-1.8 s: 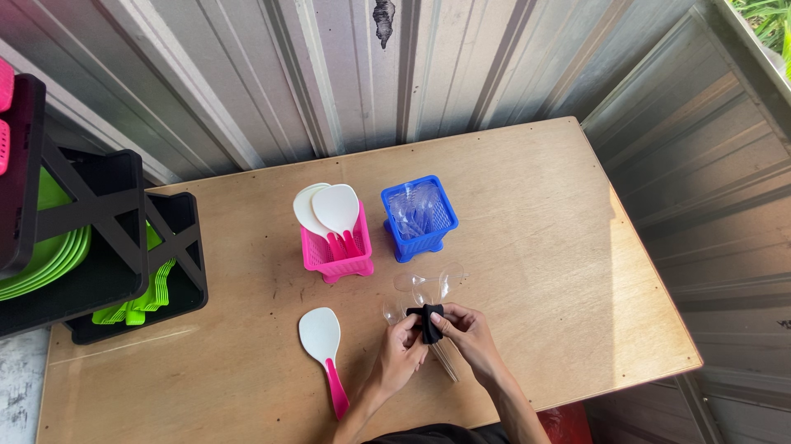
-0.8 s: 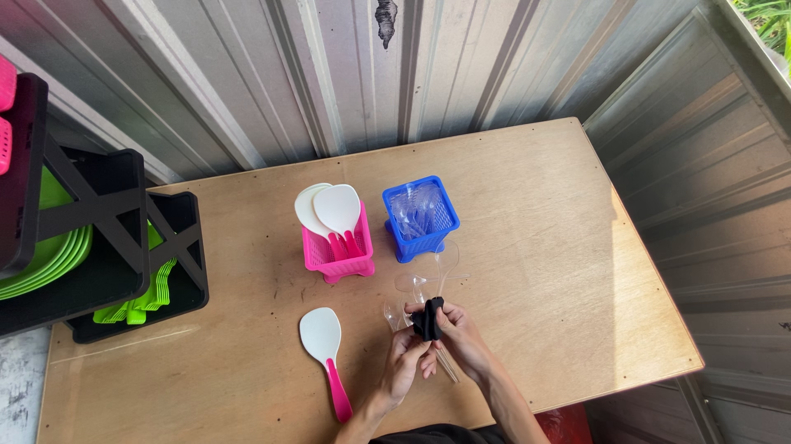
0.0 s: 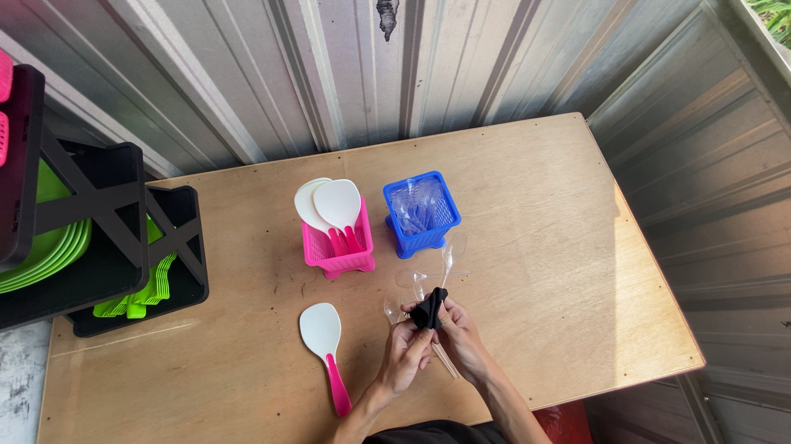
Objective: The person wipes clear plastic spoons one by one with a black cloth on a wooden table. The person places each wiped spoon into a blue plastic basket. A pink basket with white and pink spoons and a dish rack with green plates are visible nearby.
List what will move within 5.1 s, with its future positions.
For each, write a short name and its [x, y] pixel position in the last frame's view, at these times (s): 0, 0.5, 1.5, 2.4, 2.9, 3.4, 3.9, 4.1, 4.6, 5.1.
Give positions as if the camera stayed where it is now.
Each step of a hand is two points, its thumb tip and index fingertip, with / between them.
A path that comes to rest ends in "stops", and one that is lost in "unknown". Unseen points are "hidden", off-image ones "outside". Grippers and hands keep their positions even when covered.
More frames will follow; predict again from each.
black cloth: [429, 310] [425, 307] [426, 297] [434, 288] [447, 273] [438, 282] [424, 307] [441, 286] [439, 272] [430, 282]
clear plastic spoon: [441, 286] [435, 281] [428, 297] [432, 298] [439, 295] [433, 295] [429, 300] [436, 298] [434, 296] [433, 292]
right hand: [437, 300]/[412, 308] [434, 299]/[415, 301] [427, 296]/[419, 301] [433, 284]/[428, 291] [449, 271]/[445, 270] [446, 273]/[441, 287] [428, 306]/[422, 304] [444, 278]/[442, 284] [442, 267]/[437, 267] [434, 272]/[429, 282]

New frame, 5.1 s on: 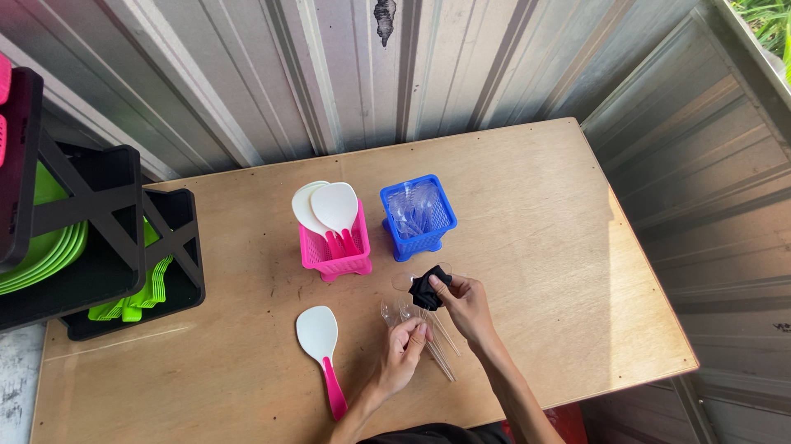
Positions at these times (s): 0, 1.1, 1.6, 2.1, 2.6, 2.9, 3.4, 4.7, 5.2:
black cloth: [429, 287] [439, 283] [415, 304] [421, 301] [419, 312] [447, 284] [419, 312] [419, 306] [433, 285]
clear plastic spoon: [431, 297] [439, 290] [420, 286] [429, 288] [425, 292] [445, 284] [432, 285] [429, 283] [434, 294]
left hand: [424, 326]/[427, 343] [420, 327]/[432, 338] [410, 325]/[419, 337] [416, 329]/[422, 336] [416, 328]/[422, 346] [420, 334]/[430, 350] [415, 326]/[421, 337] [418, 327]/[423, 334] [426, 327]/[438, 331]
right hand: [432, 277]/[427, 288] [442, 278]/[436, 282] [418, 303]/[411, 300] [425, 301]/[417, 298] [426, 311]/[410, 307] [455, 284]/[437, 279] [425, 305]/[404, 309] [422, 303]/[412, 304] [438, 283]/[432, 280]

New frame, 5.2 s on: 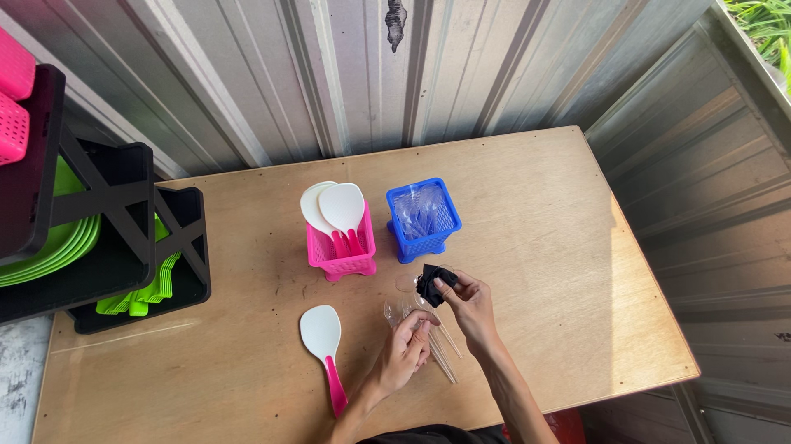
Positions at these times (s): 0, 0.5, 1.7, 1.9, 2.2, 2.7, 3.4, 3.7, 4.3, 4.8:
black cloth: [434, 284] [432, 291] [438, 292] [440, 288] [443, 275] [487, 289] [505, 210] [469, 214] [480, 223] [453, 324]
clear plastic spoon: [435, 292] [432, 300] [435, 297] [436, 296] [436, 300] [416, 312] [445, 196] [426, 206] hidden hidden
left hand: [427, 325]/[438, 329] [428, 332]/[436, 340] [432, 322]/[437, 332] [431, 323]/[436, 333] [432, 328]/[436, 338] [412, 334]/[421, 342] [437, 213]/[426, 179] [435, 204]/[434, 192] [425, 205]/[422, 182] [410, 323]/[404, 322]
right hand: [439, 282]/[433, 278] [437, 287]/[435, 291] [438, 282]/[435, 291] [441, 278]/[438, 288] [447, 268]/[444, 270] [491, 262]/[481, 269] [472, 193]/[471, 178] [446, 199]/[442, 188] [455, 207]/[458, 197] [432, 320]/[438, 317]

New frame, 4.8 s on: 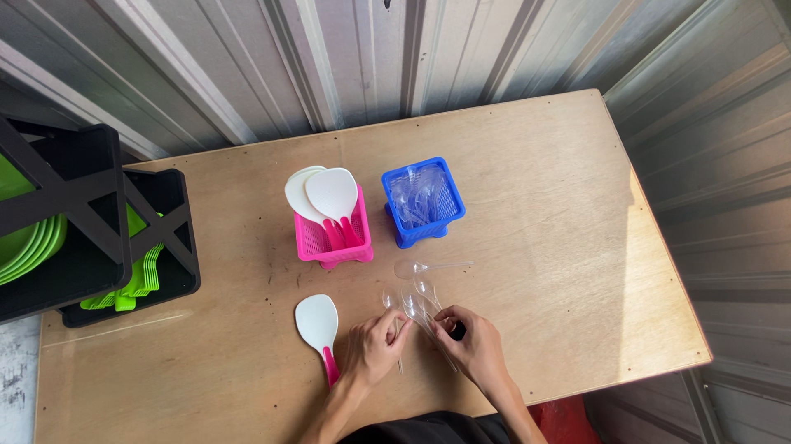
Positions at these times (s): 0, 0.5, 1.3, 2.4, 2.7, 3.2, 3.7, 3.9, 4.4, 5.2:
black cloth: [455, 329] [453, 337] [442, 363] [422, 328] [422, 330] [444, 308] [432, 311] [436, 307] [435, 298] [441, 305]
clear plastic spoon: [425, 324] [424, 331] [418, 328] [425, 312] [426, 312] [437, 314] [436, 310] [438, 308] [439, 302] [443, 299]
left hand: [408, 325]/[402, 324] [419, 344]/[412, 343] [421, 350]/[422, 340] [427, 347]/[429, 345] [426, 345]/[430, 337] [431, 349]/[431, 349] [431, 346]/[434, 347] [430, 345]/[434, 345] [427, 338]/[432, 339] [434, 332]/[439, 332]
right hand: [432, 325]/[438, 321] [432, 329]/[438, 320] [439, 324]/[421, 321] [433, 326]/[435, 308] [435, 330]/[427, 320] [447, 311]/[443, 304] [439, 314]/[432, 304] [445, 299]/[434, 300] [445, 289]/[437, 290] [443, 298]/[437, 302]

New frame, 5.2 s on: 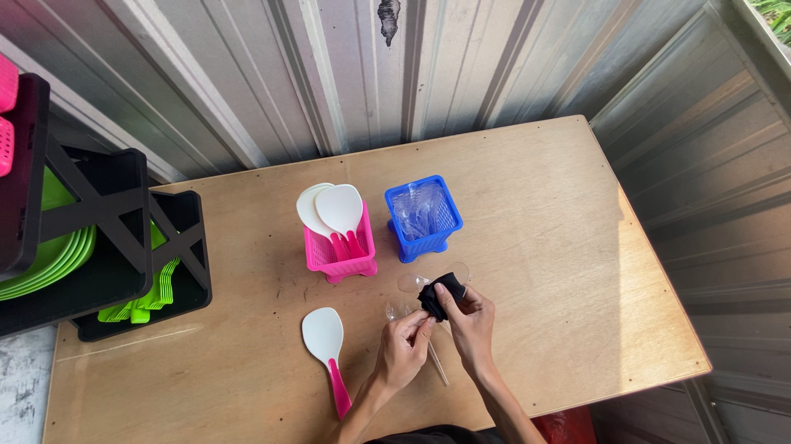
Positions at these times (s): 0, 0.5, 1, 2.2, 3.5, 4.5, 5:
black cloth: [440, 295] [428, 294] [453, 271] [438, 286] [434, 281] [418, 302] [428, 288]
clear plastic spoon: [442, 294] [434, 295] [439, 306] [440, 281] [440, 278] [424, 276] [434, 277]
left hand: [434, 319]/[439, 320] [431, 324]/[437, 325] [423, 339]/[435, 349] [425, 327]/[427, 347] [422, 322]/[422, 342] [422, 318]/[422, 335] [425, 325]/[419, 344]
right hand: [442, 288]/[437, 293] [435, 285]/[429, 289] [459, 263]/[456, 264] [450, 283]/[428, 286] [438, 280]/[429, 278] [419, 298]/[415, 296] [436, 279]/[430, 277]

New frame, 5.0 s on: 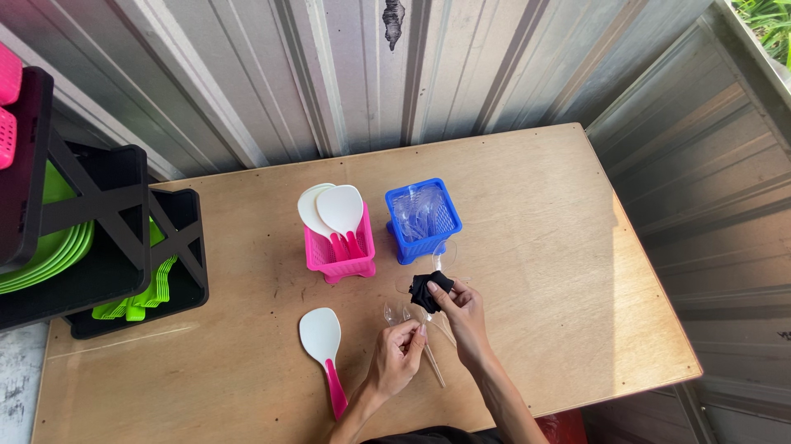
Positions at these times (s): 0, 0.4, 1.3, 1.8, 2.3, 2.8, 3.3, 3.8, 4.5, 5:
black cloth: [429, 291] [435, 282] [447, 276] [426, 282] [440, 264] [512, 230] [479, 298] [492, 241] [468, 239] [459, 322]
clear plastic spoon: [435, 280] [434, 292] [436, 297] [431, 288] [434, 289] [426, 305] [433, 279] [444, 220] hidden hidden
left hand: [425, 328]/[420, 347] [424, 332]/[426, 345] [427, 325]/[426, 337] [421, 317]/[421, 328] [426, 319]/[426, 330] [411, 331]/[411, 344] [420, 305]/[425, 310] [439, 244]/[426, 210] [423, 230]/[418, 211] [410, 328]/[407, 324]
right hand: [436, 282]/[431, 281] [442, 277]/[437, 275] [454, 271]/[447, 269] [431, 273]/[426, 279] [444, 260]/[443, 250] [522, 224]/[519, 218] [480, 265]/[464, 253] [471, 219]/[473, 205] [448, 221]/[450, 206] [439, 317]/[443, 313]

